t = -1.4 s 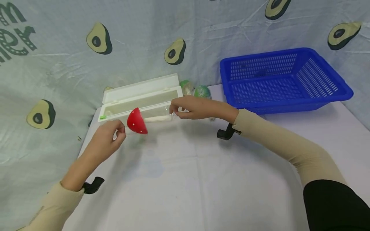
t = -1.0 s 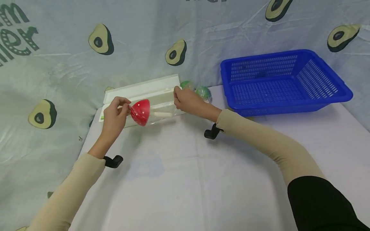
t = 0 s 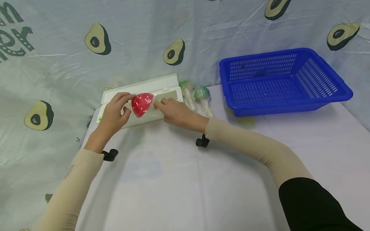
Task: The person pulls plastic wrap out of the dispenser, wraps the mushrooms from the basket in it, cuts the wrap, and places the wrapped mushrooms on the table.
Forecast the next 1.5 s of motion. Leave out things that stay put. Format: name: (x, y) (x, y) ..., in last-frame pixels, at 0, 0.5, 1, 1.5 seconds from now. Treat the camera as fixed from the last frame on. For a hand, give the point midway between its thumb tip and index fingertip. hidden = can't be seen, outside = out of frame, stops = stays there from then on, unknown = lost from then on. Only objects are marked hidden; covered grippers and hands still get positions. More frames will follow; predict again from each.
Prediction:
red-capped toy mushroom: (145, 105) (138, 95) (127, 78) (111, 58)
sheet of clear plastic wrap: (151, 102) (142, 98) (132, 81) (116, 60)
left hand: (129, 101) (129, 97) (119, 77) (101, 54)
right hand: (158, 110) (150, 95) (140, 77) (126, 54)

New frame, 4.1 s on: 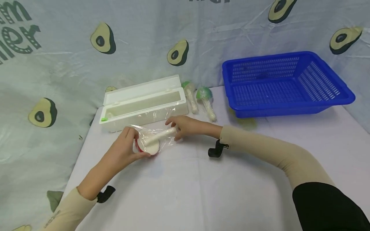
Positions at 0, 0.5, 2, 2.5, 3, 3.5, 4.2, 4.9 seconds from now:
red-capped toy mushroom: (151, 141) (152, 139) (151, 129) (150, 127) (149, 125) (160, 126) (152, 126) (153, 132)
sheet of clear plastic wrap: (154, 133) (155, 131) (158, 128) (157, 124) (157, 121) (165, 122) (156, 125) (157, 128)
left hand: (141, 144) (137, 138) (141, 132) (139, 131) (137, 130) (142, 129) (144, 126) (135, 123)
right hand: (168, 132) (177, 134) (169, 129) (170, 123) (179, 126) (179, 121) (170, 126) (167, 126)

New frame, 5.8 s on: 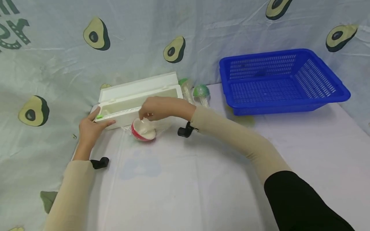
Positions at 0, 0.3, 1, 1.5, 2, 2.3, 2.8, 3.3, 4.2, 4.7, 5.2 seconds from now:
red-capped toy mushroom: (146, 130) (146, 130) (146, 130) (146, 130) (146, 130) (146, 130) (146, 130) (139, 127) (147, 128) (148, 128) (156, 128)
sheet of clear plastic wrap: (151, 128) (151, 128) (151, 128) (151, 128) (151, 128) (151, 128) (152, 122) (139, 123) (148, 124) (151, 125) (161, 129)
green slide cutter of the wrap dispenser: (99, 117) (99, 117) (99, 118) (140, 108) (180, 99) stops
left hand: (104, 113) (104, 115) (104, 116) (104, 115) (105, 114) (106, 113) (114, 117) (118, 119) (141, 136) (141, 120) (153, 123)
right hand: (142, 120) (106, 112) (98, 121) (104, 113) (179, 101) (178, 101) (161, 111) (136, 131) (143, 119) (155, 117) (156, 119)

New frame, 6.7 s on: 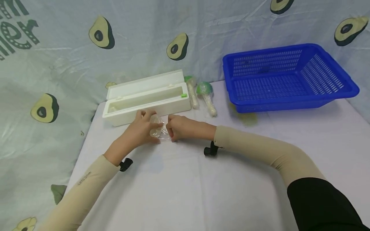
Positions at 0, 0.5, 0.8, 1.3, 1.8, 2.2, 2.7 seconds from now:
red-capped toy mushroom: (157, 128) (159, 129) (159, 126) (155, 125) (156, 125) (172, 116) hidden
sheet of clear plastic wrap: (161, 130) (162, 129) (162, 127) (160, 128) (161, 128) (176, 118) hidden
left hand: (159, 133) (159, 127) (160, 127) (151, 123) (148, 122) (162, 114) unknown
right hand: (171, 140) (165, 131) (164, 131) (164, 131) (167, 130) (180, 118) unknown

